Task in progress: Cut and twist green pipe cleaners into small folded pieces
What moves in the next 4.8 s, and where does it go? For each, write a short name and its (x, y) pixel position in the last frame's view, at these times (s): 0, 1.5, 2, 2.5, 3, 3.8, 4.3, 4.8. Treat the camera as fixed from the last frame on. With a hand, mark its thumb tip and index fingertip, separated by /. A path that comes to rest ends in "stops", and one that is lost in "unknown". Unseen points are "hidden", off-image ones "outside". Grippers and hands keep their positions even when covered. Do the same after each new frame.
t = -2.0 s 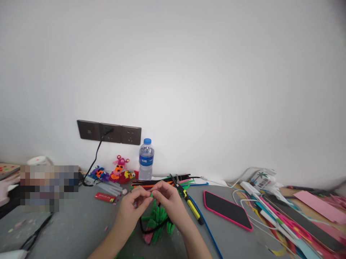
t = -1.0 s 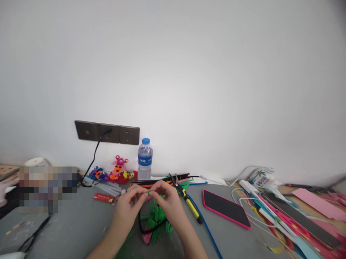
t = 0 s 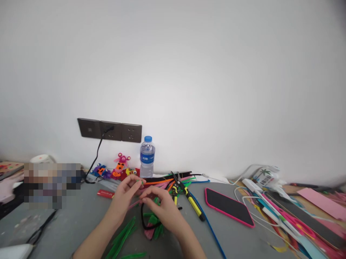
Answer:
small folded green pipe cleaner: (143, 183) hidden hidden hidden (142, 187) (153, 198) (151, 195) (148, 192)
short green pipe cleaner: hidden hidden hidden (135, 209) (174, 176) (184, 176) (170, 180) (159, 187)
left hand: (143, 181)/(142, 183) (141, 181)/(138, 183) (141, 183)/(134, 187) (144, 188)/(132, 192) (147, 188)/(142, 189) (154, 200)/(152, 197) (151, 194)/(147, 192) (151, 193)/(150, 190)
right hand: (144, 199)/(139, 200) (131, 238)/(131, 238) (134, 233)/(132, 238) (142, 215)/(142, 211) (177, 176)/(171, 174) (184, 170)/(182, 177) (165, 178)/(166, 182) (153, 186)/(155, 190)

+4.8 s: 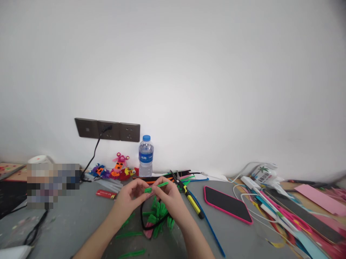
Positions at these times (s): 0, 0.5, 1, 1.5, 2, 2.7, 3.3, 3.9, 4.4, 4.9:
small folded green pipe cleaner: (147, 191) (147, 191) (149, 190) (149, 193) (152, 199) (155, 213) (153, 210) (152, 211) (151, 204) (145, 202)
short green pipe cleaner: (157, 186) (158, 187) (158, 188) (159, 190) (161, 196) (163, 202) (162, 200) (161, 201) (159, 197) (155, 198)
left hand: (150, 192)/(148, 190) (149, 192)/(148, 190) (149, 192)/(147, 192) (149, 194)/(147, 194) (151, 198)/(149, 199) (156, 212)/(153, 212) (155, 210)/(151, 209) (154, 213)/(151, 212) (133, 202)/(130, 206) (130, 198)/(129, 198)
right hand: (151, 185)/(154, 189) (151, 186)/(153, 190) (151, 188)/(152, 190) (150, 192)/(152, 192) (152, 200)/(153, 199) (155, 212)/(155, 211) (153, 212)/(154, 210) (153, 213)/(154, 211) (151, 204)/(151, 204) (145, 205)/(148, 203)

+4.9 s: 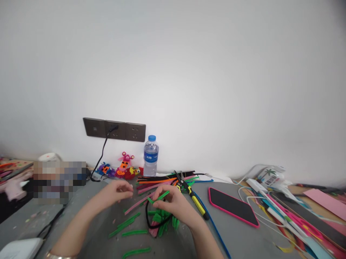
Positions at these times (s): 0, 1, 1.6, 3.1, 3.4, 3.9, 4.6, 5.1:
small folded green pipe cleaner: (151, 201) (155, 195) (159, 208) (155, 191) (154, 190) hidden hidden hidden
short green pipe cleaner: (161, 197) (162, 189) (159, 198) (162, 189) (160, 189) (152, 189) (153, 190) (156, 203)
left hand: (135, 196)/(134, 196) (156, 192)/(154, 198) (163, 209)/(156, 215) (154, 193)/(155, 193) (154, 190)/(154, 190) (150, 185)/(148, 184) (153, 186)/(149, 195) (160, 207)/(152, 214)
right hand: (152, 204)/(154, 202) (159, 190)/(160, 191) (157, 201)/(160, 200) (157, 189)/(159, 189) (157, 188)/(158, 189) (152, 189)/(155, 193) (156, 191)/(157, 193) (156, 202)/(155, 202)

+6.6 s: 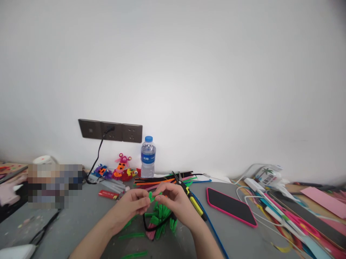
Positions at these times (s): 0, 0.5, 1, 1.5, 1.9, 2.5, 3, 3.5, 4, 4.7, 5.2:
short green pipe cleaner: (151, 196) (151, 198) (151, 194) (150, 193) (152, 197) (154, 203) (157, 191) (154, 195) stops
left hand: (153, 198)/(149, 204) (153, 200)/(150, 203) (154, 196)/(149, 203) (150, 193)/(148, 198) (155, 198)/(151, 204) (157, 205)/(147, 213) (153, 190)/(154, 202) (156, 196)/(153, 212) (155, 197)/(156, 215) (155, 195)/(158, 207) (152, 194)/(153, 211)
right hand: (154, 197)/(154, 197) (154, 197)/(154, 198) (154, 195)/(155, 197) (155, 193)/(155, 195) (154, 195)/(156, 195) (152, 200)/(154, 199) (160, 187)/(161, 186) (155, 191)/(156, 191) stops

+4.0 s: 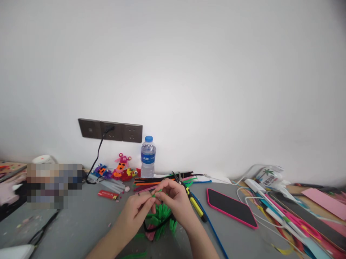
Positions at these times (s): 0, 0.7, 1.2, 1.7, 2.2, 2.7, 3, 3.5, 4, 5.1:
short green pipe cleaner: (154, 194) (152, 194) (152, 194) (151, 193) (153, 190) (151, 188) (150, 189) (156, 195) (153, 204) (156, 210)
left hand: (155, 197)/(156, 215) (155, 195)/(157, 208) (152, 194)/(153, 212) (151, 193)/(151, 206) (157, 194)/(158, 192) (155, 190)/(155, 187) (153, 191)/(153, 190) (160, 194)/(157, 199) (157, 204)/(152, 208) (158, 210)/(154, 214)
right hand: (156, 192)/(157, 192) (155, 193)/(157, 192) (154, 192)/(154, 193) (153, 192)/(153, 195) (159, 191)/(158, 190) (157, 192)/(159, 191) (156, 196)/(157, 196) (163, 198)/(164, 203) (158, 204)/(160, 209) (159, 207)/(160, 210)

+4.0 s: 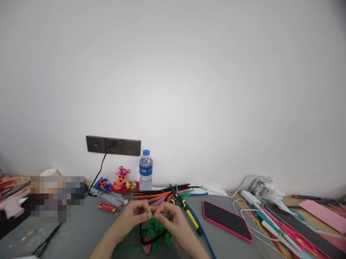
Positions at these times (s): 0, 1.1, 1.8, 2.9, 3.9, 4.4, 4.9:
short green pipe cleaner: (150, 214) (152, 219) (150, 199) (150, 202) (152, 204) stops
left hand: (153, 214)/(149, 218) (154, 219)/(151, 224) (151, 201)/(149, 203) (153, 203)/(149, 210) (154, 205)/(149, 214) stops
right hand: (154, 213)/(156, 219) (154, 216)/(156, 219) (152, 210)/(155, 195) (154, 209)/(152, 198) (156, 208)/(151, 203) (153, 211)/(150, 205) (153, 211)/(150, 206)

